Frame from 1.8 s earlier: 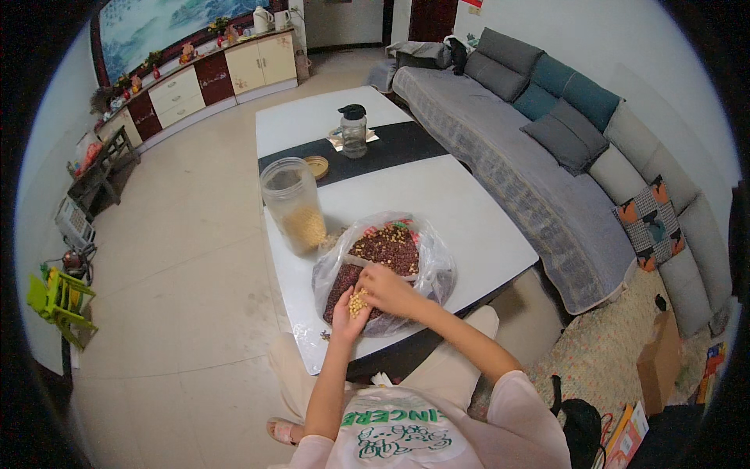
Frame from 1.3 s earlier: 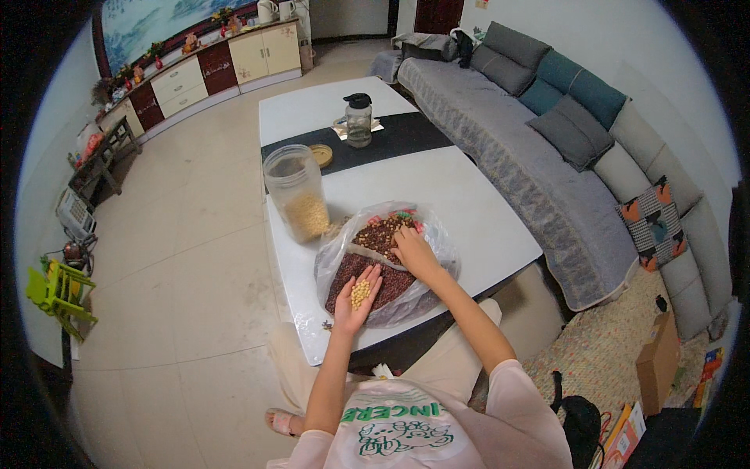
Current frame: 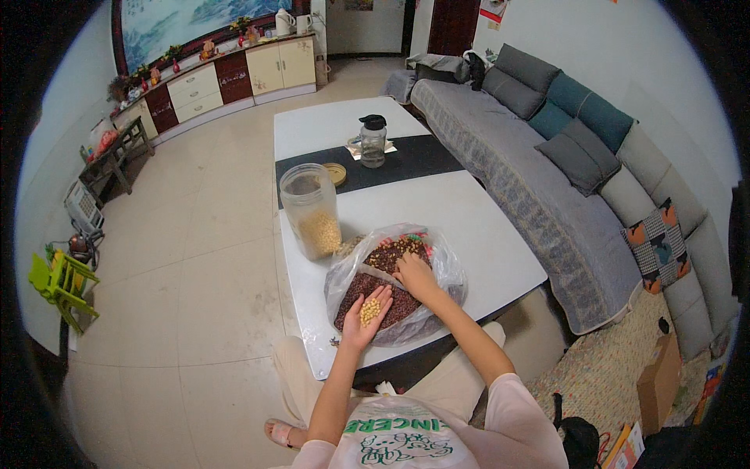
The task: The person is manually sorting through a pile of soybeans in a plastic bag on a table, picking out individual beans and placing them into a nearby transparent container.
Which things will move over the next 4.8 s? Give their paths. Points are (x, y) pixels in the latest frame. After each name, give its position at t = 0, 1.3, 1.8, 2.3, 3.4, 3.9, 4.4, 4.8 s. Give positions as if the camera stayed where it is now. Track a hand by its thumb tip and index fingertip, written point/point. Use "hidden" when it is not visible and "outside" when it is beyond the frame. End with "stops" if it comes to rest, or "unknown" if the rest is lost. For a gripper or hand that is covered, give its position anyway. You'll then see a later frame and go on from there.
right hand: (396, 276)/(401, 268) (373, 311)/(374, 303) (426, 275)/(426, 272) (426, 279)/(426, 274) (426, 283)/(429, 276) stops

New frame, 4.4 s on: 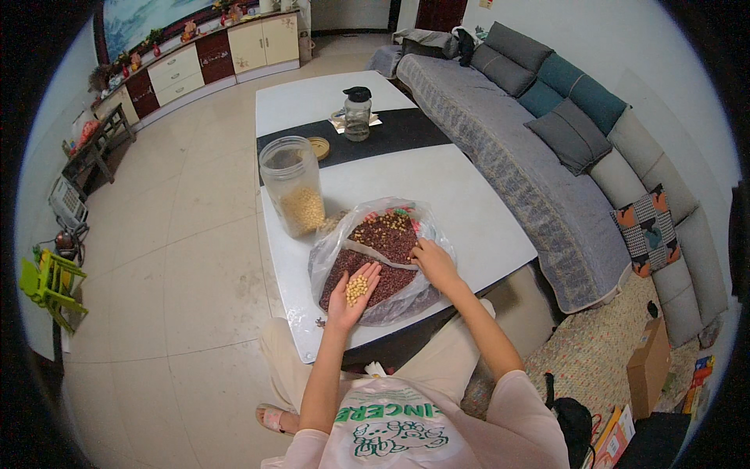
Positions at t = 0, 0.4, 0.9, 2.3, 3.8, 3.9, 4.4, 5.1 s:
handful of yellow soybeans: (357, 287) (357, 287) hidden (355, 289) (324, 247) (312, 227) (279, 183) (276, 169)
right hand: (414, 263)/(416, 256) (415, 260)/(418, 255) (351, 299)/(349, 290) (366, 287)/(370, 277) (377, 328)/(379, 323) (375, 332)/(376, 327) (368, 336)/(370, 332) (369, 335)/(371, 332)

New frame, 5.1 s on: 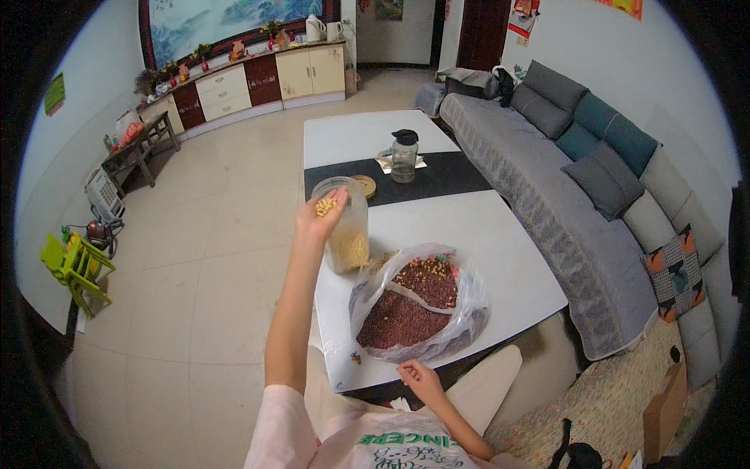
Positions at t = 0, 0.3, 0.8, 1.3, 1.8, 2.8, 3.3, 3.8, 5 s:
left hand: (316, 199)/(334, 188) (313, 196)/(328, 189) (314, 194)/(328, 186) (309, 196)/(330, 190) (304, 194)/(332, 197) (377, 259)/(386, 250) (376, 300)/(387, 291) (390, 302)/(406, 293) (389, 306)/(403, 296)
right hand: (399, 372)/(401, 369) (400, 370)/(402, 368) (400, 370)/(402, 369) (399, 370)/(402, 368) (400, 368)/(402, 367) (386, 322)/(388, 314) (399, 322)/(402, 313) (418, 318)/(419, 312) (453, 297)/(455, 294)

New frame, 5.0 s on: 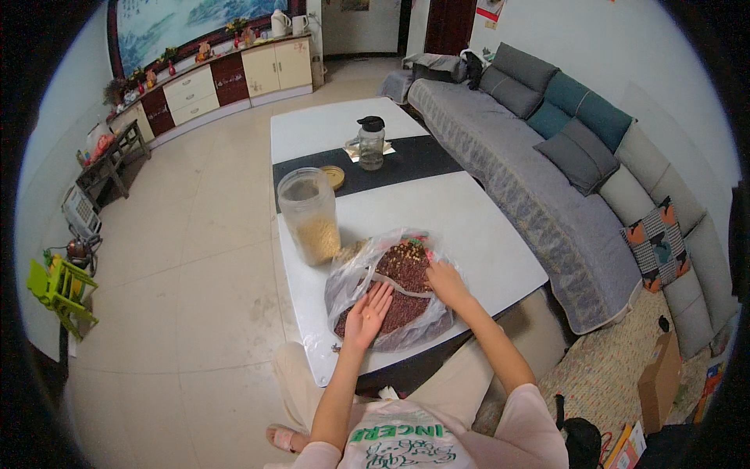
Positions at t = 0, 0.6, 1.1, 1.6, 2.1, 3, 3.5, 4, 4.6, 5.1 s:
right hand: (430, 281)/(432, 278) (431, 280)/(434, 274) (429, 282)/(429, 277) (402, 297)/(405, 289) (403, 289)/(405, 282) (430, 288)/(434, 281) (429, 289)/(432, 284) (415, 286)/(420, 283) (394, 298)/(396, 291) (424, 293)/(434, 290)

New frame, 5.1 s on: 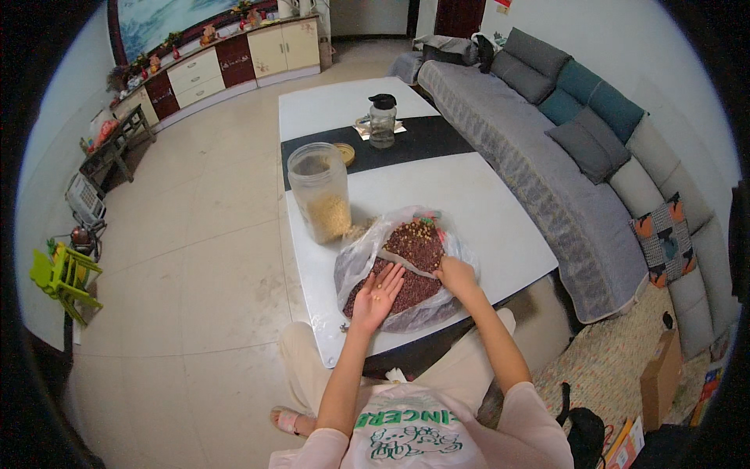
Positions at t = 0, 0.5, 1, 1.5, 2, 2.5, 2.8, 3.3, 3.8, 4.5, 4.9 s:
right hand: (433, 273)/(444, 270) (434, 271)/(440, 269) (432, 269)/(438, 267) (390, 282)/(394, 274) (439, 264)/(444, 259) (409, 277)/(415, 269) (374, 295)/(379, 286) (394, 242)/(396, 235) (394, 240)/(393, 234) (395, 240)/(397, 230) (391, 252)/(394, 244)

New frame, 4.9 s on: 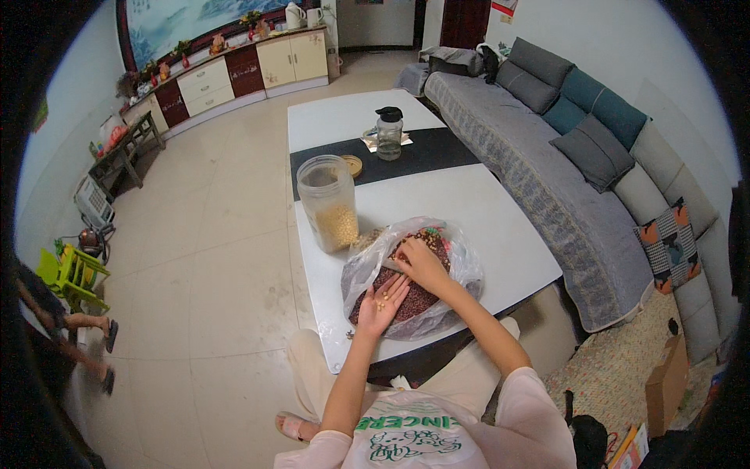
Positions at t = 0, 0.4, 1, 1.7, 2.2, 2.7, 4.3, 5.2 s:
right hand: (399, 262)/(402, 254) (391, 280)/(392, 271) (395, 255)/(398, 252) (392, 289)/(394, 281) (400, 250)/(403, 244) (398, 250)/(405, 248) (402, 257)/(404, 251) (400, 259)/(402, 250)

